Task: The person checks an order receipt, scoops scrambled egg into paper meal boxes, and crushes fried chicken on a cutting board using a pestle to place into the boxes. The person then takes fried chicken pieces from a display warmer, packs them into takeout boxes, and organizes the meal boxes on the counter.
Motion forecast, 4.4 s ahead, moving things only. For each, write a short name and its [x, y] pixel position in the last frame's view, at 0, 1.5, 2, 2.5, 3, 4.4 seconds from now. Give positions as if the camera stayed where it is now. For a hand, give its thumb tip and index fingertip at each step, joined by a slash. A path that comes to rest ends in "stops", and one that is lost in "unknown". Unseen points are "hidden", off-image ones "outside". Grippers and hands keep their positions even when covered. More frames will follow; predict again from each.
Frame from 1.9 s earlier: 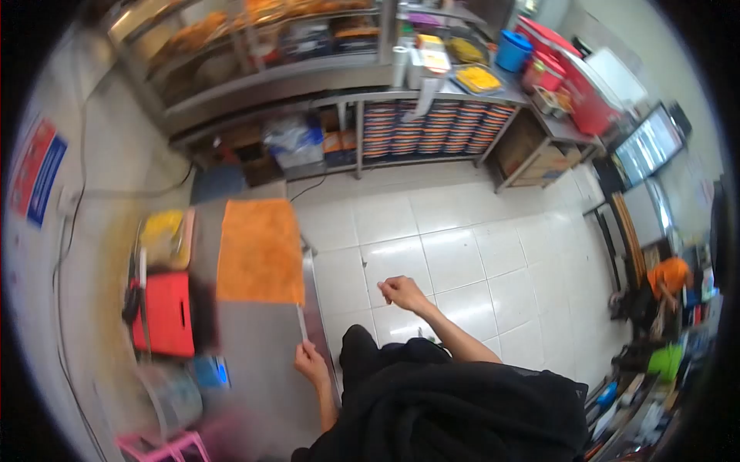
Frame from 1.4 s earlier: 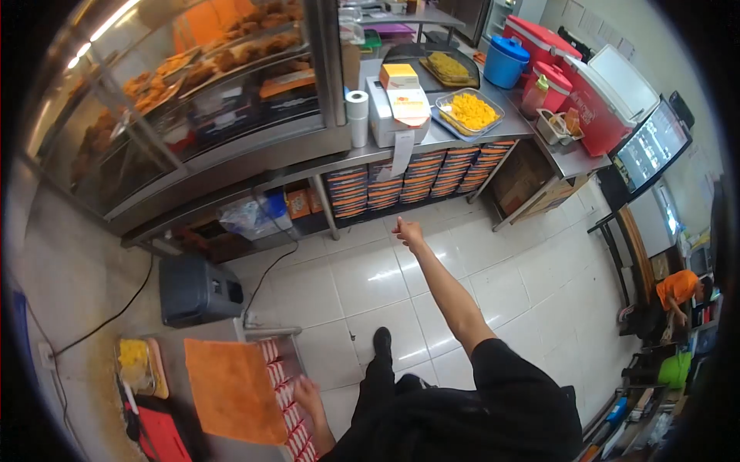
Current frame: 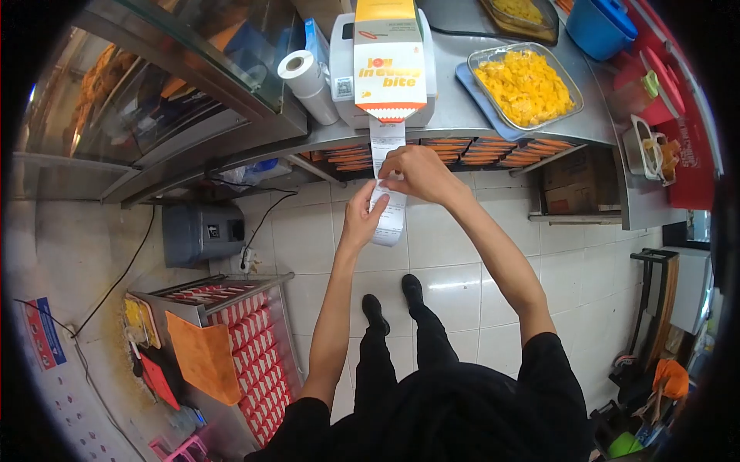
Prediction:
small white receipt slip: [387, 210] [212, 450] [193, 459] outside outside hidden
left hand: [389, 197]/[389, 185] outside/[207, 457] outside outside outside [124, 349]/[125, 351]
right hand: [392, 182]/[389, 176] [211, 449]/[209, 446] [192, 457]/[191, 455] outside outside [132, 324]/[135, 324]

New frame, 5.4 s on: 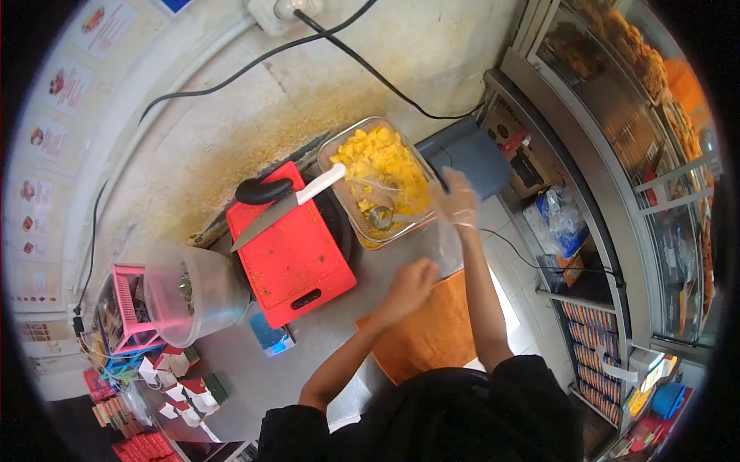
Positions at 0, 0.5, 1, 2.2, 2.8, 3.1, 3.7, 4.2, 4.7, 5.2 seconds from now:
metal scoop: [383, 217] [383, 217] [381, 222] [389, 183] [369, 217] [372, 225] [247, 354] [196, 408] [183, 401] [382, 242]
clear plastic wrap: [391, 191] [404, 151] [381, 133] stops
left hand: [435, 267]/[429, 265] [378, 236]/[389, 241] [384, 240]/[395, 243] [378, 243]/[379, 244] [375, 241]/[377, 243] [374, 240]/[376, 241] [351, 320]/[360, 322] [204, 442]/[207, 437] [223, 451]/[229, 448] [314, 350]/[326, 351]
right hand: [434, 184]/[453, 165] [446, 139]/[449, 138] [401, 222]/[404, 220] [404, 204]/[406, 199] [383, 233]/[384, 228] [392, 226]/[384, 220] [411, 209]/[407, 199] [204, 409]/[207, 403] [191, 406]/[192, 402] [399, 257]/[408, 245]

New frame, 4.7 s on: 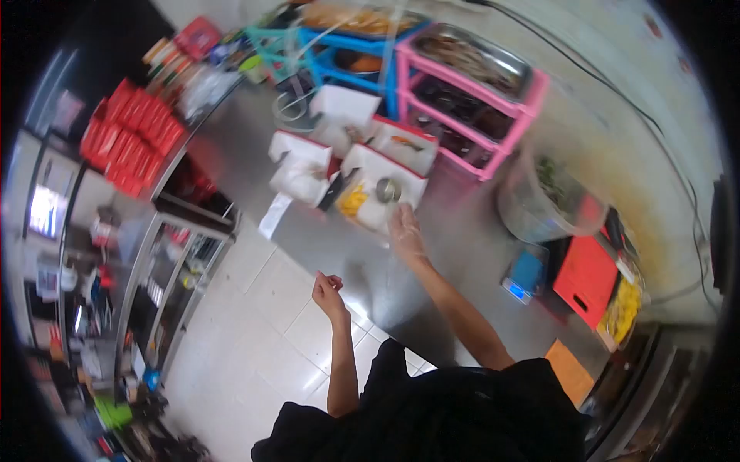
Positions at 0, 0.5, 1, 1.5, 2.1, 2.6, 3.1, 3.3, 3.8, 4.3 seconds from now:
metal scoop: [388, 191] [625, 334] [618, 330] [610, 320] [600, 299] [399, 145] [409, 146] [494, 209] [638, 301] [616, 324]
left hand: [317, 274]/[332, 282] [591, 340]/[586, 346] [607, 334]/[605, 339] [608, 337]/[604, 341] [426, 199]/[422, 200] [384, 198]/[383, 178] [391, 201]/[384, 181] [451, 220]/[445, 209] [599, 337]/[595, 337] [601, 328]/[598, 331]
right hand: [394, 208]/[394, 207] [620, 345]/[622, 346] [620, 335]/[618, 333] [615, 337]/[614, 329] [615, 310]/[611, 306] [410, 156]/[413, 145] [414, 169]/[415, 170] [505, 234]/[497, 234] [632, 312]/[634, 309] [614, 337]/[614, 332]

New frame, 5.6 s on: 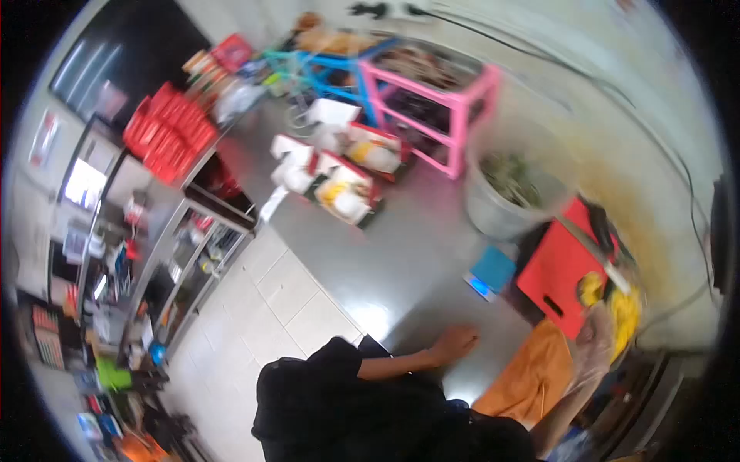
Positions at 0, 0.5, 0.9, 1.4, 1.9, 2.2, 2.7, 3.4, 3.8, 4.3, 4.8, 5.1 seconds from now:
metal scoop: [591, 289] [285, 168] [286, 153] [512, 307] [624, 297] [615, 310] [600, 331] [403, 154] [319, 125] [336, 117] [553, 336] [601, 327]
left hand: [477, 341]/[475, 336] [237, 280]/[248, 288] [239, 274]/[250, 283] [438, 255]/[439, 273] [590, 346]/[586, 349] [589, 339]/[585, 343] [574, 361]/[569, 366] [309, 127]/[308, 123] [293, 147]/[293, 139] [272, 159]/[274, 154] [351, 217]/[359, 227] [508, 336]/[501, 344]
right hand: [602, 306]/[600, 300] [286, 175]/[288, 167] [286, 163]/[289, 161] [508, 334]/[517, 318] [622, 306]/[622, 305] [594, 325]/[595, 324] [604, 350]/[603, 344] [417, 149]/[416, 152] [322, 124]/[329, 126] [339, 124]/[347, 123] [542, 347]/[539, 348] [605, 335]/[611, 335]

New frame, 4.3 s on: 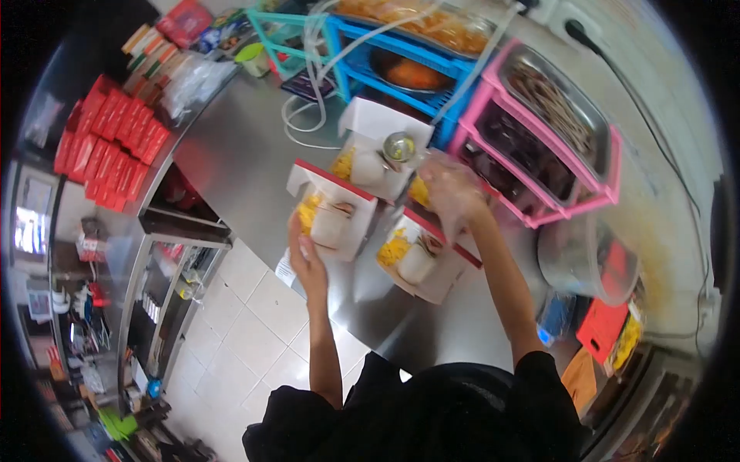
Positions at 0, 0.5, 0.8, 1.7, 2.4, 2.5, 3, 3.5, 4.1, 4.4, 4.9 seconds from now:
red and white paper meal box: [332, 213] [351, 240] stops
metal scoop: [399, 148] [594, 371] [616, 344] [620, 348] stops
fried chicken pieces: hidden hidden hidden hidden hidden hidden hidden [639, 363] [608, 286] stops
left hand: [304, 238]/[301, 221] [460, 329]/[463, 330] [574, 387]/[566, 391] [608, 397]/[600, 400] [617, 406]/[610, 405] [614, 402]/[607, 402] [619, 400]/[613, 402] [609, 400]/[605, 400] [577, 387]/[570, 380] [616, 378]/[609, 370] [631, 388]/[627, 383]
right hand: [423, 175]/[432, 171] [591, 386]/[588, 386] [621, 354]/[624, 352] [658, 377]/[658, 378] unknown

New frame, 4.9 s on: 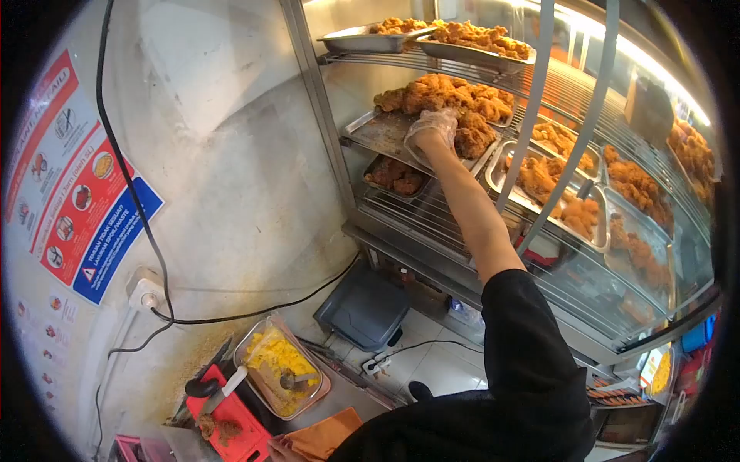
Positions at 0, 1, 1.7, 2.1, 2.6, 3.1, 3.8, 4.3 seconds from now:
fried chicken pieces: [439, 115] [254, 426] [225, 453] stops
black stone pestle: [202, 387] [202, 387] [202, 387] [195, 388] [226, 450] [195, 442] [239, 417] [217, 413]
left hand: [270, 441]/[275, 438] outside outside outside outside outside outside outside
right hand: [422, 129]/[430, 123] [220, 403]/[227, 393] [214, 426]/[201, 414] [194, 405]/[187, 388] outside/[205, 442] outside/[182, 446] [221, 429]/[223, 416] [199, 428]/[204, 414]

